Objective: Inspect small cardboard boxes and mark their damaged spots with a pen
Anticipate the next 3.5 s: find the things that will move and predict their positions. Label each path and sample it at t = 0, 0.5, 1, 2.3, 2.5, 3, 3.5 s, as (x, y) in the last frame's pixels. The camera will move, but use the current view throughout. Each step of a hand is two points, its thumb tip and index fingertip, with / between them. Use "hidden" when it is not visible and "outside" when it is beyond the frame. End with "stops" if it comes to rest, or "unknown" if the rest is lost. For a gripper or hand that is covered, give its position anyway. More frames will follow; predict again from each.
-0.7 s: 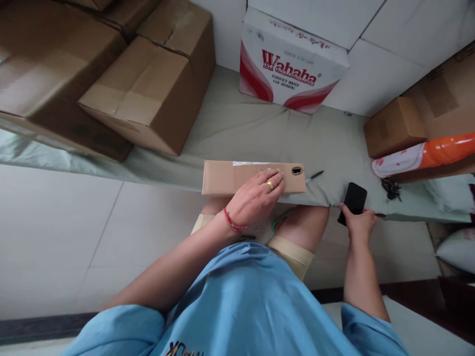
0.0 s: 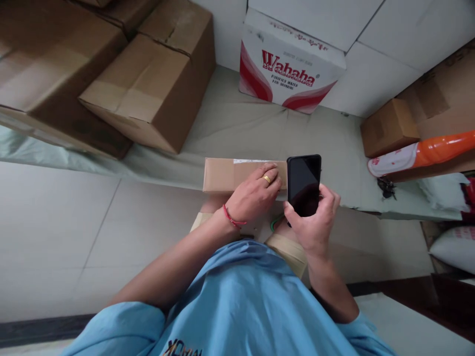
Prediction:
small taped cardboard box with white label: (251, 175) (251, 175) (248, 176) (282, 180) (290, 179) (343, 143) (369, 126)
black smartphone: (304, 184) (341, 183) (366, 189) stops
left hand: (278, 187)/(280, 184) (278, 189)/(281, 186) (279, 187)/(281, 186) (264, 200)/(264, 197) (270, 202)/(267, 194) (237, 178)/(234, 185) (239, 181)/(236, 189)
right hand: (286, 201)/(316, 185) (321, 189)/(350, 180) (353, 190)/(369, 191) (293, 222)/(287, 195) (292, 214)/(293, 195) unknown

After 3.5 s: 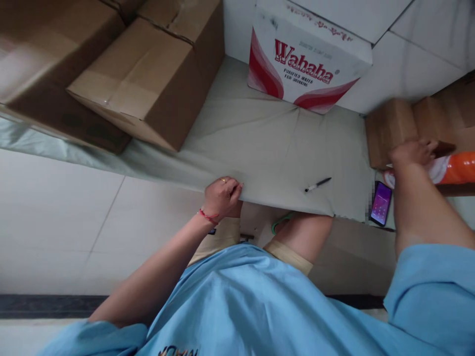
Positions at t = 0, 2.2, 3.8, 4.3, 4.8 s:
plain cardboard box with corner hole: (137, 84) (278, 212) (266, 168) stops
left hand: (240, 184)/(237, 192) (233, 200)/(244, 200) unknown
right hand: (387, 138)/(410, 142) (326, 274)/(312, 240) unknown

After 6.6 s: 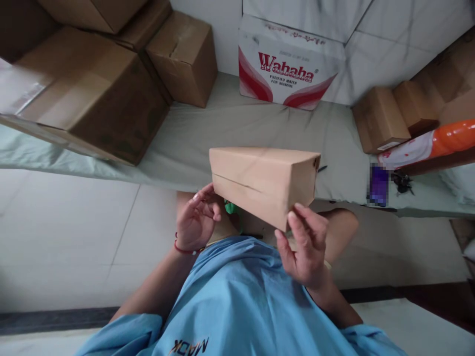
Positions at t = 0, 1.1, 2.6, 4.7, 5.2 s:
plain cardboard box with corner hole: (266, 184) (272, 173) (267, 174) (279, 195) (264, 188)
left hand: (198, 195)/(214, 187) (219, 175)/(216, 163) (215, 197)/(216, 179) (213, 191)/(231, 193) (219, 198)/(221, 186)
right hand: (282, 233)/(292, 214) (311, 205)/(314, 189) (299, 224)/(319, 200) unknown

